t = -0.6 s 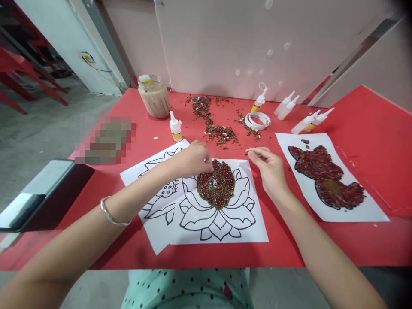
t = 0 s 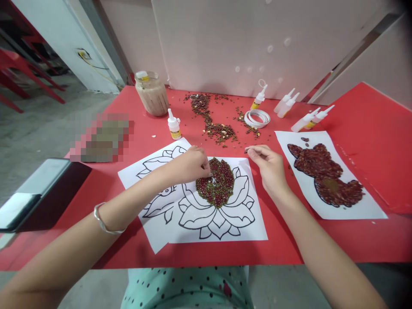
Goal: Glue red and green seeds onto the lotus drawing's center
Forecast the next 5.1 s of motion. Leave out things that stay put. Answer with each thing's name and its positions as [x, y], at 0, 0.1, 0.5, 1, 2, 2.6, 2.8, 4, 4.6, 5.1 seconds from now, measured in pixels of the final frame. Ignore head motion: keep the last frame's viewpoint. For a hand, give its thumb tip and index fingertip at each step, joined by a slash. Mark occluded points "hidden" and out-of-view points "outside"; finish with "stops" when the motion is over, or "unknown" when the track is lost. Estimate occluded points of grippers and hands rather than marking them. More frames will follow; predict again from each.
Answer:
left hand: [209, 171]/[207, 177] [208, 170]/[207, 177] [209, 171]/[205, 176] [208, 172]/[204, 177] [199, 182]/[211, 176] stops

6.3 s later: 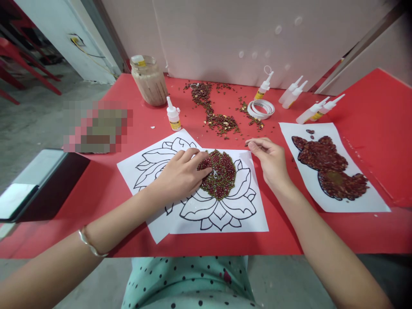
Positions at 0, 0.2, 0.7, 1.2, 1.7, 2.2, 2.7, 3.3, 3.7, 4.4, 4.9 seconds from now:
left hand: [201, 175]/[210, 170] [200, 170]/[209, 161] [211, 131]/[210, 136] [226, 112]/[220, 117] [229, 103]/[220, 111] [230, 98]/[221, 103] [217, 109]/[215, 109] [212, 114]/[214, 115] [213, 110]/[213, 112] [211, 161]/[213, 166] [211, 163]/[211, 168]

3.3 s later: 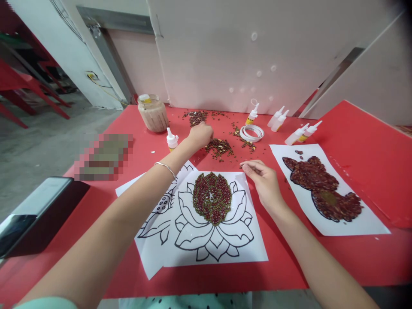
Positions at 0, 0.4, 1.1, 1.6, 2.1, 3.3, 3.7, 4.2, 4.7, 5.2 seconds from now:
left hand: [209, 138]/[211, 139] [210, 135]/[210, 137] [209, 184]/[210, 189] [209, 186]/[209, 191] [196, 188]/[212, 192] [190, 186]/[205, 182] [192, 186]/[204, 183] [192, 188]/[204, 186] [194, 195]/[207, 191] [194, 196]/[209, 194]
right hand: [243, 166]/[240, 166] [243, 166]/[240, 165] [243, 166]/[240, 165] [243, 166]/[240, 166] [242, 167]/[240, 165] [213, 186]/[210, 186] [211, 189]/[208, 189] stops

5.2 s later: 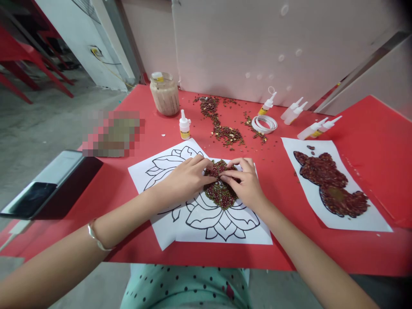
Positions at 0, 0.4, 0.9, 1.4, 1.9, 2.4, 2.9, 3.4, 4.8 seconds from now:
left hand: [204, 180]/[218, 180] [204, 180]/[217, 179] [203, 180]/[217, 179] [205, 170]/[213, 166] [223, 135]/[223, 132] [225, 132]/[225, 132] [226, 130]/[225, 132] [223, 130]/[224, 133] [222, 182]/[220, 185]
right hand: [223, 174]/[219, 176] [223, 175]/[219, 176] [224, 174]/[220, 176] [245, 161]/[242, 159] [255, 155]/[252, 154] stops

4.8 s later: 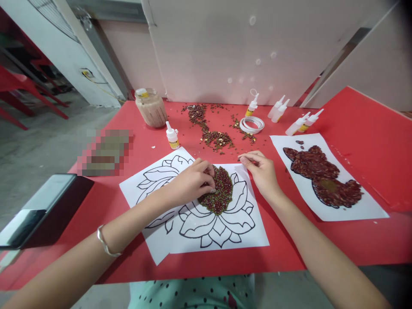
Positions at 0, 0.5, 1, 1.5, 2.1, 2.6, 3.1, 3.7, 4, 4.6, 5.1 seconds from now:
left hand: [214, 188]/[213, 191] [203, 192]/[216, 191] [204, 196]/[214, 192] [204, 196]/[213, 192] [199, 192]/[213, 191] [199, 197]/[212, 192] [201, 198]/[214, 192] [200, 198]/[215, 193] [199, 198]/[215, 194] [200, 197]/[214, 192] [200, 170]/[206, 160]

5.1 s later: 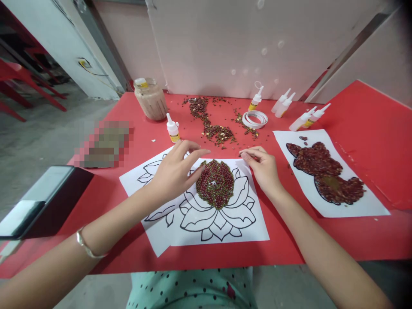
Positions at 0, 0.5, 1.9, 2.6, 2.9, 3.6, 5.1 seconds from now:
left hand: [201, 164]/[207, 153] [220, 124]/[215, 128] [219, 132]/[218, 133] [219, 131]/[219, 134] [221, 132]/[220, 134] [213, 174]/[211, 180] [194, 185]/[213, 179]

